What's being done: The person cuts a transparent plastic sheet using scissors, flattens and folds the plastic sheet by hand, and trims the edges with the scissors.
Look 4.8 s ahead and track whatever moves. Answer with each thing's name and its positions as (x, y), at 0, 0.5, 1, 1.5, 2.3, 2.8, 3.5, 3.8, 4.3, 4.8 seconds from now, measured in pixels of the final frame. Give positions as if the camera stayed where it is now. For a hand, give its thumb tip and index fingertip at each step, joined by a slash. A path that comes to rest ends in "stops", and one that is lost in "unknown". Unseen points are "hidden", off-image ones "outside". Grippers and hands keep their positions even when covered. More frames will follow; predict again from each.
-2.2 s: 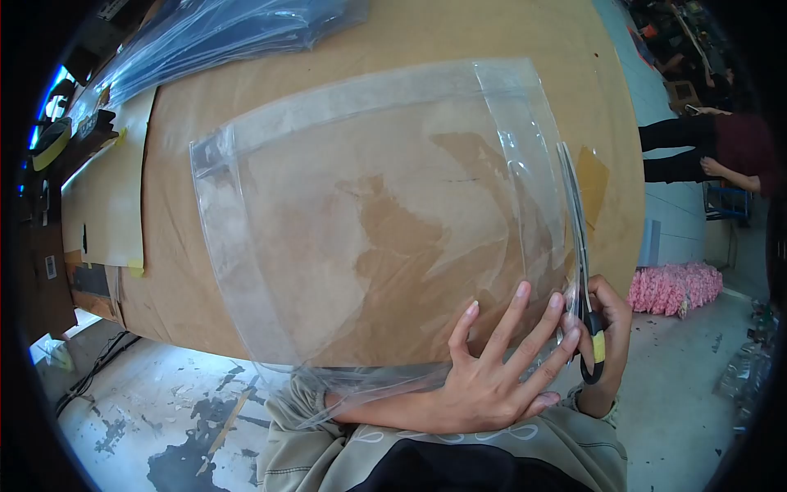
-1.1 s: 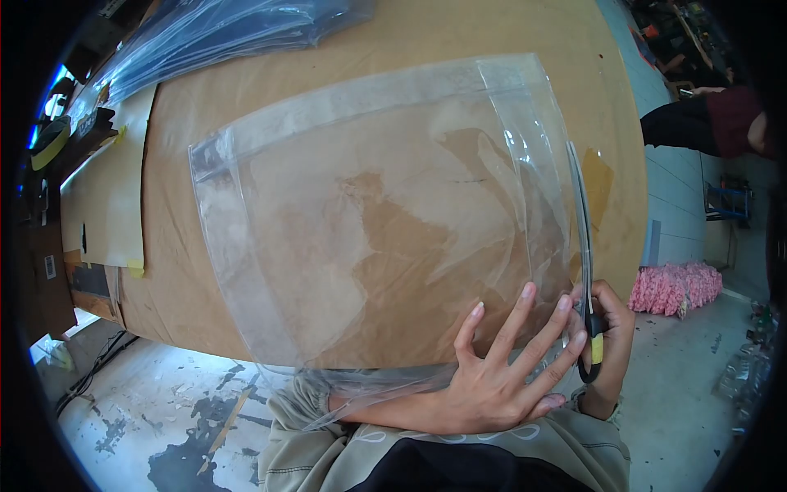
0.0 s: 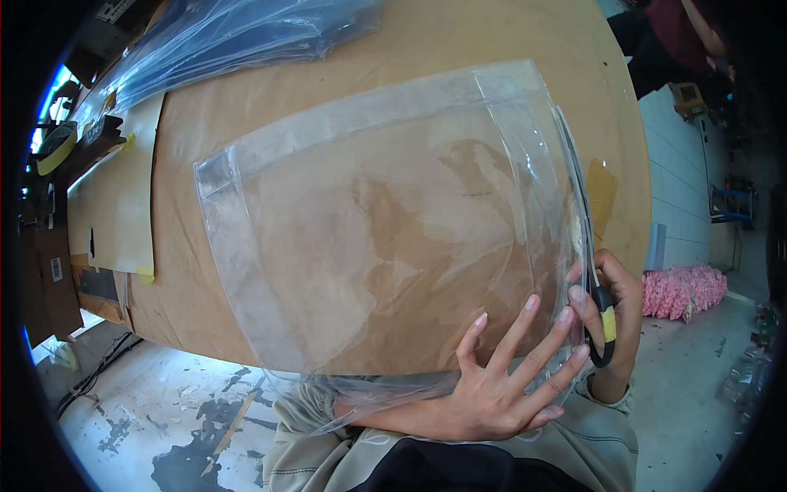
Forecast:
scissors with black and yellow handles: (588, 241) (585, 242) (588, 226) (590, 213) (615, 124) (609, 132) stops
clear plastic bag: (393, 234) (390, 236) (395, 239) (397, 239) (396, 248) (386, 297) (428, 205) (531, 220) (519, 200) (523, 230)
left hand: (563, 409)/(579, 348) (561, 410)/(577, 348) (563, 417)/(579, 359) (566, 422)/(587, 367) (522, 439)/(531, 365) (291, 397)/(262, 372) (154, 285)/(93, 221) (496, 437)/(533, 401) (498, 376)/(516, 338) (517, 403)/(542, 383)
right hand: (568, 286)/(576, 276) (566, 285)/(572, 272) (568, 275)/(576, 258) (568, 260)/(575, 245) (611, 148)/(624, 135) (585, 188)/(584, 151) (663, 170)/(653, 176) (610, 331)/(608, 314) (540, 385)/(532, 378) (570, 410)/(562, 405)

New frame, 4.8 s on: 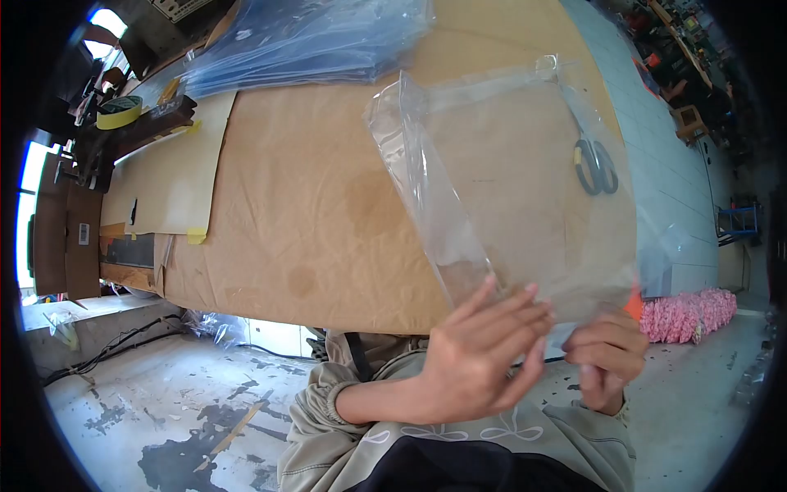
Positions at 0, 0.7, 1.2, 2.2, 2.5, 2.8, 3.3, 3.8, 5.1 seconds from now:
clear plastic bag: (516, 197) (525, 199) (558, 255) (531, 244) (529, 242) (528, 238) (528, 237) (526, 233) (527, 220)
left hand: (527, 336)/(546, 316) (534, 335)/(553, 319) (576, 413)/(579, 403) (451, 232)/(455, 158) (450, 234)/(453, 160) (453, 237)/(457, 162) (444, 239)/(466, 177) (449, 235)/(444, 216) (417, 130)/(418, 127)
right hand: (577, 360)/(569, 350) (550, 338)/(540, 323) (493, 157)/(481, 143) (460, 155)/(447, 122) (454, 152)/(442, 116) (448, 155)/(433, 120) (458, 144)/(438, 114) (449, 153)/(424, 104) (451, 143)/(437, 95)

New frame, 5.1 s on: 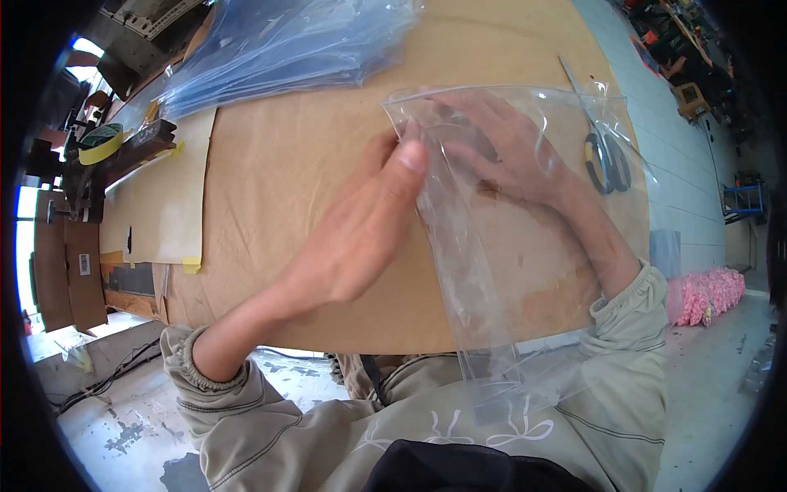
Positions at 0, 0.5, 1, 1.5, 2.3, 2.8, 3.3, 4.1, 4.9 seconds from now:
clear plastic bag: (539, 236) (538, 229) (534, 231) (535, 237) (514, 216) (513, 217) (511, 216) (510, 198) (502, 197)
left hand: (410, 147)/(413, 134) (399, 104)/(403, 120) (397, 113)/(404, 101) (405, 118)/(402, 98) (422, 244)/(501, 227) (435, 320)/(497, 294) (453, 362)/(520, 314) (497, 333)/(545, 300) unknown
right hand: (451, 150)/(432, 97) (451, 165)/(429, 95) (447, 169)/(427, 95) (450, 198)/(436, 134) (467, 251)/(459, 188) (475, 255)/(450, 185) (556, 146)/(543, 96) (519, 94)/(506, 52) (512, 78)/(532, 36)

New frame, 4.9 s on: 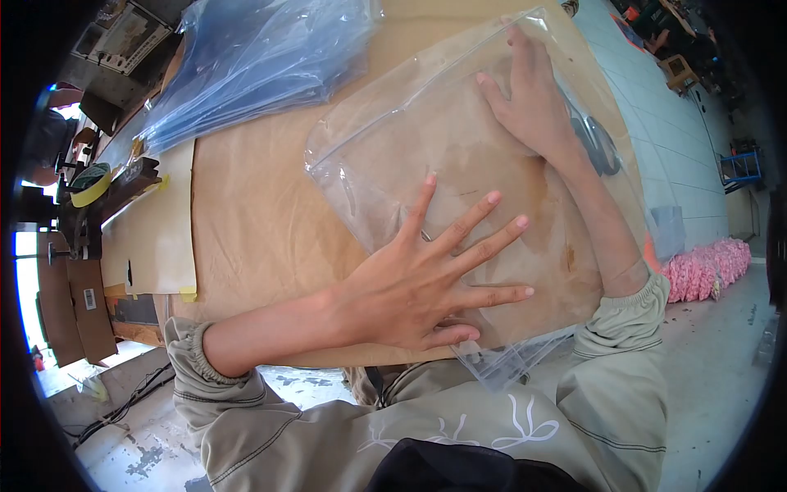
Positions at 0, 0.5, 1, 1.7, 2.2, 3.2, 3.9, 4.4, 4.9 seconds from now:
clear plastic bag: (486, 197) (483, 199) (481, 198) (481, 200) (482, 210) (414, 241) (422, 248) (419, 223) (418, 222)
right hand: (483, 72)/(499, 26) (477, 101)/(433, 74) (462, 116)/(416, 93) (452, 133)/(410, 76) (578, 236)/(598, 170) (502, 115)/(500, 95) (521, 110)/(511, 81) (469, 59)/(483, 71) (480, 52)/(494, 74)

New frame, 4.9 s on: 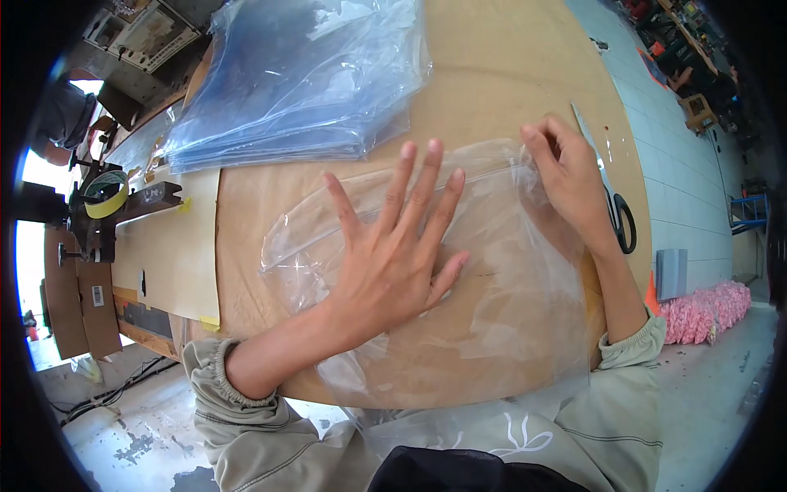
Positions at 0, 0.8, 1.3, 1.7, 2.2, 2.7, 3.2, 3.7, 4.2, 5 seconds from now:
clear plastic bag: (443, 295) (441, 291) (435, 285) (429, 289) (426, 295) (418, 293) (422, 278) (415, 281) (411, 301) (404, 323)
left hand: (458, 253)/(456, 177) (466, 268)/(462, 190) (469, 271)/(472, 186) (471, 276)/(479, 197) (468, 275)/(486, 196) (396, 301)/(364, 215) (395, 302)/(369, 214) (405, 309)/(384, 212) (306, 222)/(274, 188) (294, 200)/(280, 158)
right hand: (525, 127)/(533, 148) (561, 94)/(564, 104) (548, 127)/(523, 145) (514, 157)/(516, 150) (514, 155)/(522, 166) (439, 266)/(427, 189) (506, 143)/(502, 141) (450, 199)/(433, 160) (441, 233)/(416, 176) (452, 232)/(433, 171)

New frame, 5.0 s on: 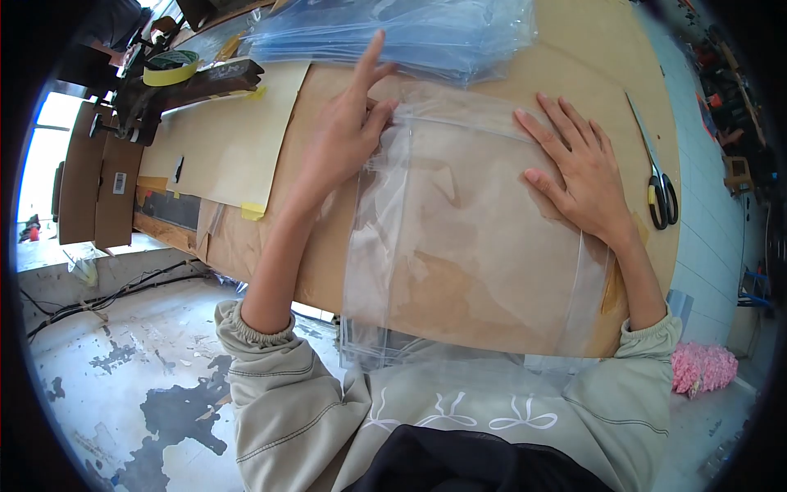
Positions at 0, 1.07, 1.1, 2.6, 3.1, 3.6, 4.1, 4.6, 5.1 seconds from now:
clear plastic bag: (473, 240) (489, 236) (491, 238) (478, 241) (491, 228) stops
clear plastic bag: hidden hidden hidden hidden hidden outside outside hidden (561, 266)
left hand: (394, 101)/(389, 62) (460, 205)/(457, 118) (461, 216)/(461, 128) (498, 195)/(502, 133) (500, 179)/(504, 108) (504, 180)/(506, 107) (507, 178)/(505, 108) (502, 163)/(499, 102) (421, 242)/(423, 178)
right hand: (528, 172)/(524, 116) (516, 233)/(530, 152) (514, 245)/(528, 162) (531, 184)/(546, 127) (554, 185)/(563, 117) outside outside unknown

